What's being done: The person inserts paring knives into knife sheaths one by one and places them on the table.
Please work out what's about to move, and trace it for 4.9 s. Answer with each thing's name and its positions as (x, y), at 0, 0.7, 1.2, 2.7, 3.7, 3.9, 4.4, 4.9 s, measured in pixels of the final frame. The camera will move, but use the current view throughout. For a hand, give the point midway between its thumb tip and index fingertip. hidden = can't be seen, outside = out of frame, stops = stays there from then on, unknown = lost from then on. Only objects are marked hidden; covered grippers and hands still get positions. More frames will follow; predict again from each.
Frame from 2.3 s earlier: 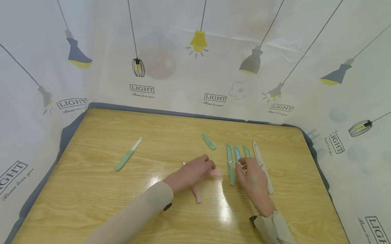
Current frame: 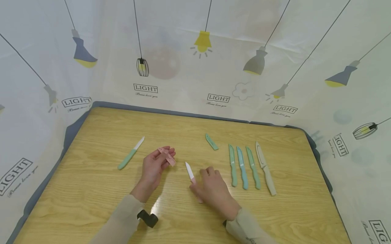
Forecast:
pink knife sheath: (167, 157) (167, 157) (167, 156) (174, 157) (178, 158) (179, 158) (180, 158) (183, 159)
left hand: (171, 148) (170, 147) (171, 147) (177, 149) (182, 150) (182, 149) (183, 150) (186, 151)

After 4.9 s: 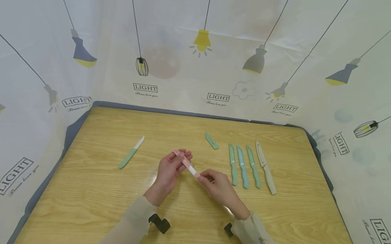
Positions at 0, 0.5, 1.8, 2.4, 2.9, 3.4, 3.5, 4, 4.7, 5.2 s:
pink knife sheath: (183, 159) (184, 160) (186, 162) (194, 160) (216, 154) (222, 153) stops
pink-handled paring knife: (198, 176) (198, 175) (198, 175) (203, 173) (219, 167) (224, 165) stops
left hand: (186, 151) (187, 152) (189, 154) (191, 154) (183, 153) (180, 154) (179, 154) (176, 154) (178, 153) (194, 146)
right hand: (199, 175) (199, 174) (197, 172) (204, 171) (219, 167) (224, 166) (225, 167) (224, 167) (225, 165) (234, 160)

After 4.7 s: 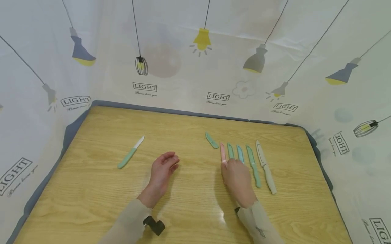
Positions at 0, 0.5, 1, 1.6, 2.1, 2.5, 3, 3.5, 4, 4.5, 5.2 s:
green knife sheath: (211, 140) (211, 140) (211, 140) (211, 141) (205, 141) (203, 142) (200, 143) (197, 144) (183, 142) (163, 149) (124, 153)
left hand: (178, 153) (194, 145) (207, 144) (214, 143) (210, 145) (204, 144) (201, 144) (199, 144) (187, 140) (166, 140) (129, 143)
right hand: (225, 165) (234, 160) (235, 160) (236, 161) (235, 161) (235, 161) (235, 161) (234, 161) (229, 161) (222, 160) (194, 159)

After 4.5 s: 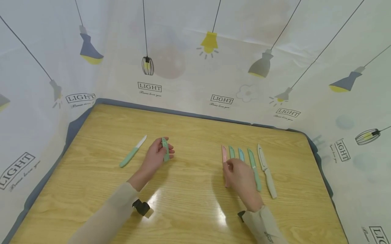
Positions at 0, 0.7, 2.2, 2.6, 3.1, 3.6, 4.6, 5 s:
green knife sheath: (166, 149) (127, 152) (84, 172) (83, 173) (89, 173) (99, 170) (104, 170) (107, 169)
green-handled paring knife: (134, 151) (134, 151) (134, 151) (135, 151) (143, 158) (158, 163) stops
left hand: (169, 141) (132, 142) (90, 160) (88, 162) (94, 161) (104, 160) (109, 159) (111, 158)
right hand: (224, 162) (197, 160) (135, 158) (126, 163) (139, 172) (158, 176) (162, 159) (162, 164)

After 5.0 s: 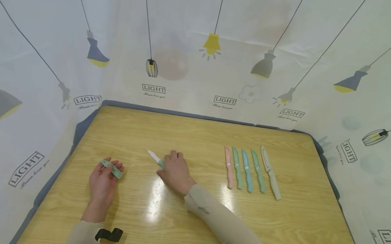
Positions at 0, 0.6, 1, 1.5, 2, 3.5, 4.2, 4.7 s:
green knife sheath: (112, 169) (112, 169) (117, 167) (133, 160) (154, 154) (178, 152) (180, 151) (182, 152)
green-handled paring knife: (162, 165) (162, 164) (166, 165) (178, 163) (189, 163) (201, 175) stops
left hand: (116, 158) (117, 159) (121, 157) (136, 151) (156, 146) (179, 144) (182, 143) (184, 145)
right hand: (165, 165) (169, 164) (172, 166) (182, 165) (193, 166) (203, 176) stops

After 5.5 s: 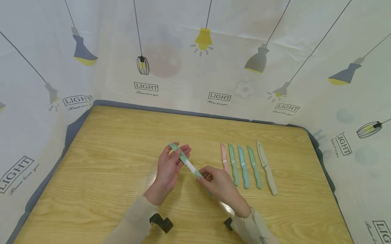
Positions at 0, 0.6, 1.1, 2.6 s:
green knife sheath: (180, 152) (183, 154) (185, 155) (187, 157)
left hand: (181, 145) (185, 147) (186, 147) (188, 150)

